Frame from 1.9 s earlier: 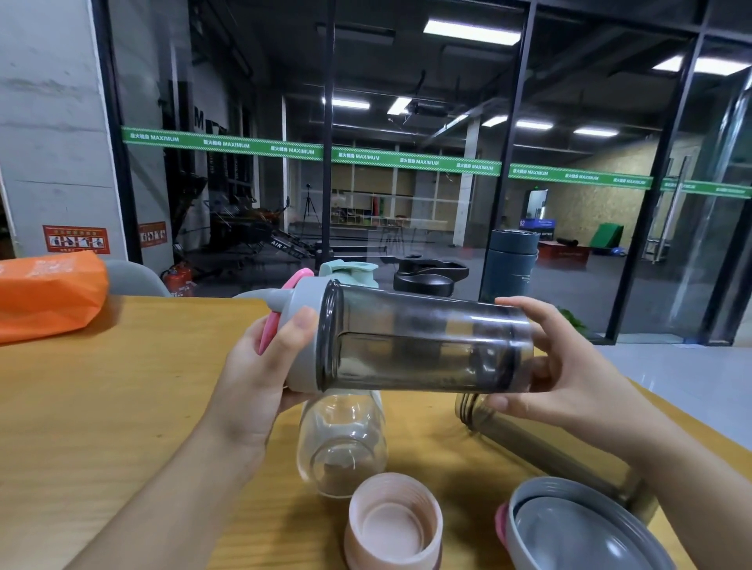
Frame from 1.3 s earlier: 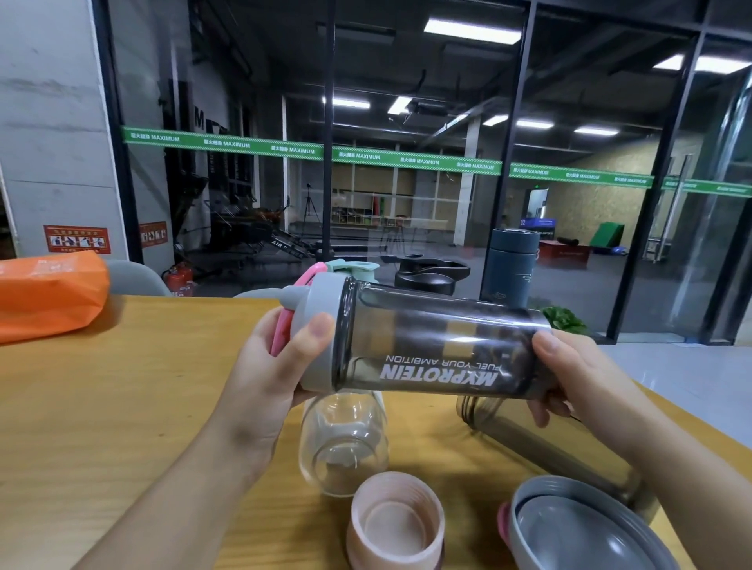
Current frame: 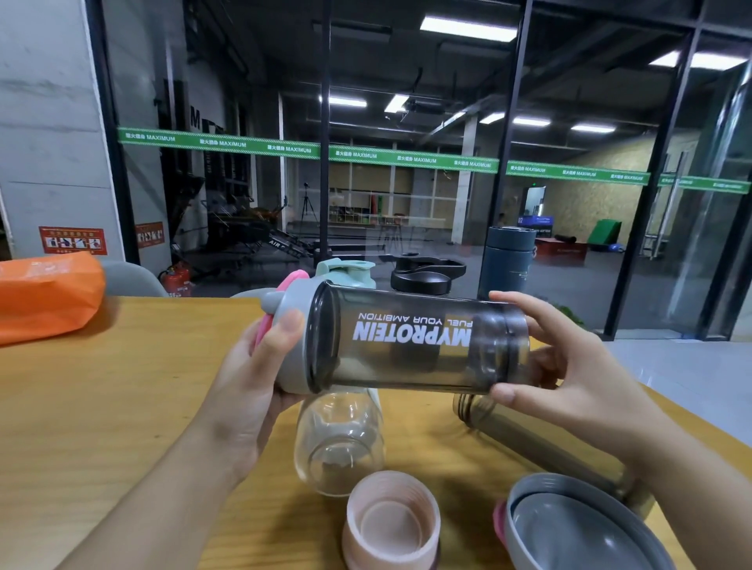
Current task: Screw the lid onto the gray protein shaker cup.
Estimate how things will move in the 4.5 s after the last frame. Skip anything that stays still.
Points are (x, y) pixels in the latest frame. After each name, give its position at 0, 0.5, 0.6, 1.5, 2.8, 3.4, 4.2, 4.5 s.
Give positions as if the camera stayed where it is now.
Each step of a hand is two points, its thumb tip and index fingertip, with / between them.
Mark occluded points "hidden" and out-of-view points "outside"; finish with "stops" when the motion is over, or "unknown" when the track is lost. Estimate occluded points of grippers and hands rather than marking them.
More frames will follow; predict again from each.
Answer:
smoky gray shaker cup: (423, 342) (433, 338) (432, 337) (436, 345) (418, 318) (263, 302) (248, 368) (255, 384)
gray shaker lid with pink cap: (294, 333) (302, 328) (301, 328) (301, 333) (282, 292) (149, 255) (235, 273) (251, 283)
left hand: (312, 327)/(322, 297) (326, 338)/(328, 277) (323, 332)/(331, 287) (324, 327)/(332, 286) (326, 315)/(343, 295) (209, 270)/(168, 267) (269, 311)/(201, 265) (280, 322)/(214, 275)
right hand: (477, 399)/(484, 294) (522, 342)/(487, 344) (515, 355)/(485, 318) (491, 417)/(500, 295) (496, 363)/(471, 294) (519, 319)/(521, 286) (498, 359)/(499, 336) (494, 373)/(496, 345)

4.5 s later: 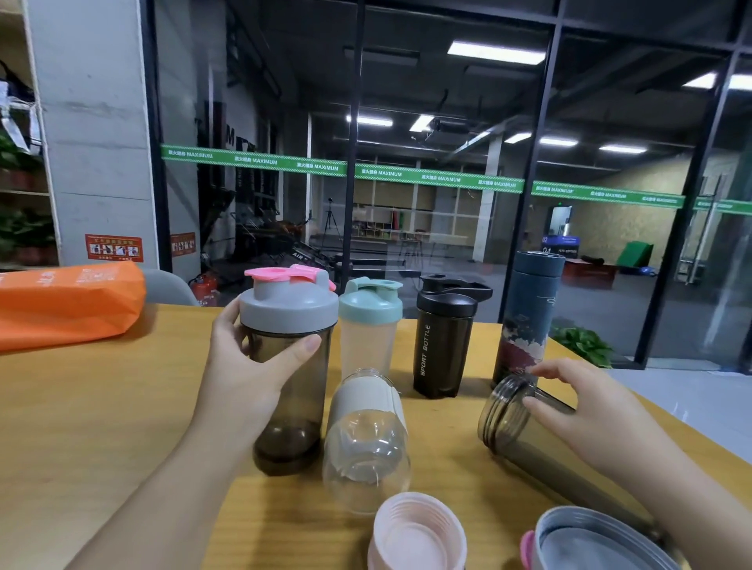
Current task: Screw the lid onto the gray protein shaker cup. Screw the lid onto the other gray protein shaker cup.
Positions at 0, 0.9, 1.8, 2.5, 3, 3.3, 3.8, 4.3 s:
smoky gray shaker cup: (564, 461) (564, 461) (564, 461) (564, 453) (593, 474) (563, 398) (537, 342) (515, 352)
gray shaker lid with pink cap: (597, 547) (597, 547) (597, 547) outside (541, 464) (474, 391) (417, 363) (411, 352)
left hand: (314, 339)/(254, 292) (330, 345)/(238, 291) (547, 495)/(525, 490) (527, 499)/(499, 526) (455, 404)/(449, 457) (399, 355)/(371, 415) (352, 325)/(355, 361) (372, 341)/(344, 328)
right hand: (521, 399)/(523, 370) (499, 437)/(523, 361) (499, 441)/(522, 367) (494, 442)/(513, 362) (515, 459)/(512, 367) (498, 402)/(541, 310) (496, 392)/(576, 286) (487, 410)/(539, 299)

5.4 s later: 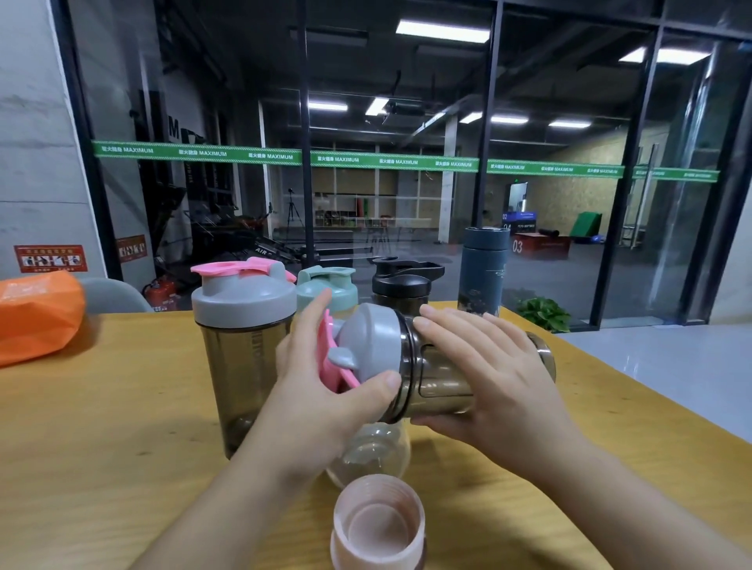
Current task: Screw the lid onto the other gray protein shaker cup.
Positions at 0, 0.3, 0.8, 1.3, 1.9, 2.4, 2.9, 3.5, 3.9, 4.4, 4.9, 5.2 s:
smoky gray shaker cup: (470, 368) (472, 362) (464, 347) (462, 357) (464, 346) (478, 351) (476, 347) (469, 350) (459, 359) (465, 360) (445, 359) (453, 354)
gray shaker lid with pink cap: (365, 358) (360, 355) (354, 348) (346, 352) (343, 344) (353, 346) (345, 343) (345, 339) (335, 356) (343, 357) (317, 365) (318, 360)
left hand: (411, 390)/(341, 277) (422, 407)/(359, 290) (417, 398)/(353, 297) (395, 410)/(345, 303) (388, 387)/(338, 296) (404, 375)/(347, 299) (392, 362)/(338, 295) (392, 388)/(343, 292) (361, 371)/(339, 308) (366, 387)/(338, 289) (342, 353)/(329, 306) (343, 345)/(326, 296)
right hand: (407, 412)/(417, 314) (405, 403)/(414, 313) (413, 398)/(423, 294) (504, 312)/(478, 355) (505, 344)/(491, 310) (498, 339)/(490, 326) (522, 347)/(509, 302) (504, 343)/(495, 317) (517, 361)/(475, 352) (522, 325)/(471, 352) (520, 399)/(496, 296) (519, 397)/(501, 285)

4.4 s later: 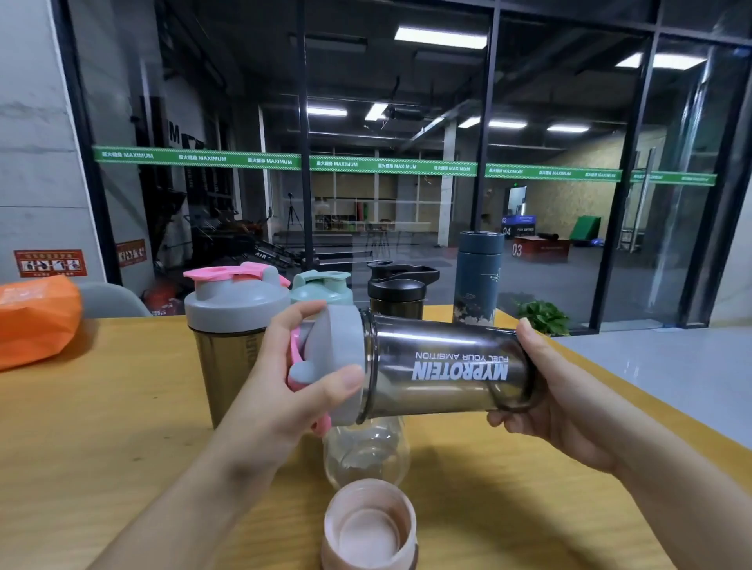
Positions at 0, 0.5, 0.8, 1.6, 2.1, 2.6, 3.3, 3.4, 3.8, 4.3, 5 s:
smoky gray shaker cup: (449, 365) (433, 363) (439, 359) (445, 367) (444, 376) (437, 372) (427, 377) (432, 379) (426, 371) (451, 355) (461, 371)
gray shaker lid with pink cap: (331, 362) (307, 369) (308, 365) (311, 371) (319, 374) (316, 371) (307, 376) (311, 377) (305, 371) (328, 356) (338, 370)
left hand: (355, 392)/(329, 294) (332, 358)/(321, 311) (332, 350)/(318, 301) (336, 363)/(335, 316) (346, 387)/(329, 307) (342, 373)/(324, 303) (327, 380)/(314, 310) (330, 388)/(318, 310) (324, 374)/(307, 298) (356, 410)/(320, 307) (370, 413)/(326, 322)
right hand: (513, 330)/(464, 357) (509, 404)/(487, 301) (509, 402)/(492, 290) (511, 414)/(490, 328) (490, 373)/(456, 355) (509, 392)/(467, 326) (501, 350)/(461, 383) (499, 341)/(458, 388) (495, 342)/(453, 354) (529, 391)/(495, 302) (528, 339)/(479, 363)

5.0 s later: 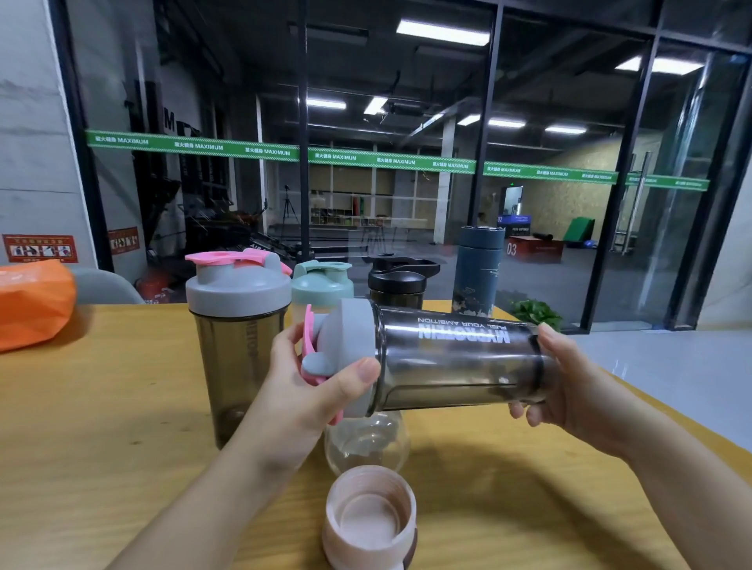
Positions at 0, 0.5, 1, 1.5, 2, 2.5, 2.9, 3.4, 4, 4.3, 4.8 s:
left hand: (377, 396)/(329, 310) (375, 389)/(327, 307) (368, 377)/(326, 309) (378, 390)/(329, 308) (362, 377)/(322, 311) (374, 386)/(330, 312) (379, 385)/(331, 310) (374, 387)/(329, 309) (366, 382)/(334, 317) (369, 385)/(337, 316) (365, 373)/(334, 312)
right hand: (530, 330)/(478, 355) (522, 324)/(465, 355) (540, 385)/(485, 328) (523, 343)/(468, 376) (526, 390)/(480, 327) (519, 343)/(474, 358) (522, 330)/(471, 385) (530, 403)/(481, 336) (533, 356)/(477, 365) (525, 336)/(474, 396) (516, 349)/(477, 339)

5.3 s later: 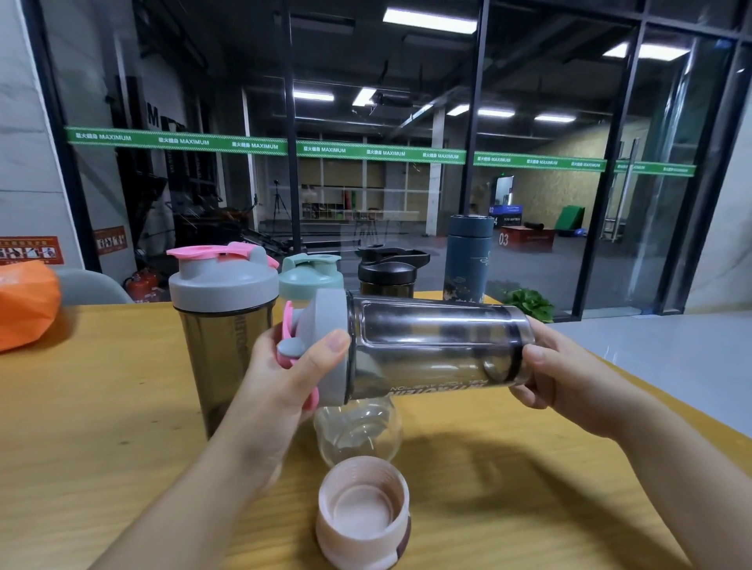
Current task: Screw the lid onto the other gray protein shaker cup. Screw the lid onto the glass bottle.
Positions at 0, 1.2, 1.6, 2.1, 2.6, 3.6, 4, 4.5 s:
smoky gray shaker cup: (438, 346) (447, 348) (464, 306) (474, 310) (501, 337) (506, 348) stops
gray shaker lid with pink cap: (317, 347) (343, 334) (391, 241) (487, 223) (510, 250) (516, 268) stops
glass bottle with white sleeve: (357, 425) (357, 425) (357, 425) (357, 425) (360, 402) (349, 400) stops
left hand: (348, 356)/(323, 314) (378, 384)/(314, 275) (358, 326)/(277, 265) (386, 396)/(375, 331) (374, 385)/(397, 368) (362, 387)/(388, 401) (377, 406)/(357, 399) (355, 400)/(376, 359)
right hand: (519, 360)/(470, 323) (502, 314)/(451, 346) (510, 303)/(459, 329) (481, 362)/(431, 344) (467, 377)/(501, 349) (471, 386)/(517, 354) (476, 387)/(515, 401) (455, 411)/(496, 411)

